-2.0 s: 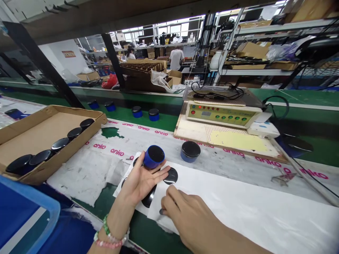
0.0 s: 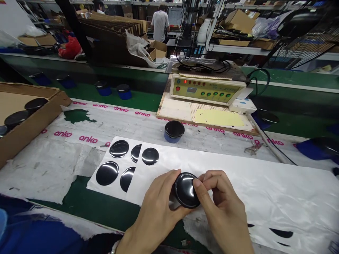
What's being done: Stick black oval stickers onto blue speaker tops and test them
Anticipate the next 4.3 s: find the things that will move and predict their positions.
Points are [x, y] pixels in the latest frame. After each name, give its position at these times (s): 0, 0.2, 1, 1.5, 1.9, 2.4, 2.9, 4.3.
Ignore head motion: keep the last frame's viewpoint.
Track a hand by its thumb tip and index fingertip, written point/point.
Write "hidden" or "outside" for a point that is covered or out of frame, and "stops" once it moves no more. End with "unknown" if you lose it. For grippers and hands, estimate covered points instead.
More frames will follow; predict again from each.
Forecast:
blue speaker with black top: [185, 190] [187, 191] [148, 123] [126, 86] stops
blue speaker with black top: [174, 131] [174, 131] [174, 131] [154, 196] [164, 196] [166, 197] [177, 186] [181, 188]
black oval sticker: [187, 189] [189, 190] [150, 123] [126, 81] stops
black oval sticker: [150, 156] [150, 156] [150, 156] [150, 156] [151, 159] [160, 134] [222, 174] [181, 186]
left hand: [190, 203]/[181, 171] [190, 203]/[183, 169] [163, 84]/[161, 79] [169, 198]/[169, 163] [170, 210]/[171, 182] [172, 229]/[166, 179] [181, 204]/[174, 165] [185, 202]/[173, 161]
right hand: [198, 179]/[203, 194] [195, 178]/[212, 198] unknown

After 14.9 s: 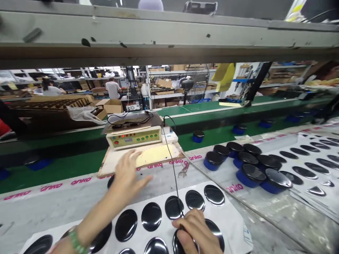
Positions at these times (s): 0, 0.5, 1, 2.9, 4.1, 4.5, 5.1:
black test cable with plug: [175, 176] [173, 176] [170, 176] hidden hidden [168, 169] [167, 168]
blue speaker with black top: [213, 161] [204, 162] [135, 231] [154, 238] [140, 178] stops
blue speaker with black top: [198, 137] [198, 137] [198, 137] [198, 137] [203, 141] [158, 207] [135, 234]
left hand: [152, 172]/[147, 156] [209, 161]/[204, 151] [128, 204]/[147, 191] outside/[171, 221] [211, 142]/[205, 136] [149, 186]/[164, 196] [115, 247]/[143, 189]

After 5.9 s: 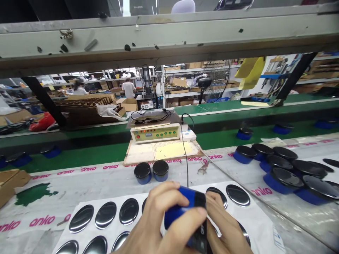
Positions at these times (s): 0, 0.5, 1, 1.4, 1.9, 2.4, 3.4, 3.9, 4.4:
black test cable with plug: [187, 162] [192, 158] [201, 161] [218, 164] [226, 170] [216, 162] [196, 164] [193, 158] [198, 163]
blue speaker with black top: [186, 215] [187, 211] [186, 218] [181, 166] [177, 164] stops
blue speaker with black top: [244, 154] [244, 154] [244, 154] [244, 154] [250, 153] [208, 189] [175, 206] [184, 211] [195, 216]
left hand: [186, 224]/[202, 207] [174, 221]/[181, 181] [189, 229]/[202, 204] [182, 172]/[184, 155] [260, 153]/[252, 145] [214, 180]/[210, 168] [192, 230]/[176, 183] unknown
right hand: [206, 209]/[197, 222] [200, 218]/[192, 226] [200, 223]/[193, 232] [254, 205]/[245, 196] [239, 209]/[230, 201] [242, 207]/[232, 204] [197, 212]/[197, 226] [206, 219]/[195, 216] [205, 229]/[202, 236]

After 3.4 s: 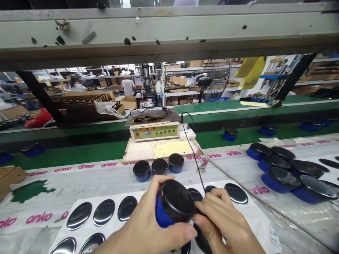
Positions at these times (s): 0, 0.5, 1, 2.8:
black test cable with plug: [197, 162] [193, 156] [198, 161] hidden
blue speaker with black top: [175, 205] [184, 209] [194, 215] [191, 163]
blue speaker with black top: [230, 135] [230, 135] [230, 135] [200, 188]
right hand: [196, 211]/[197, 224] [206, 218]/[195, 215] [205, 227]/[201, 234] unknown

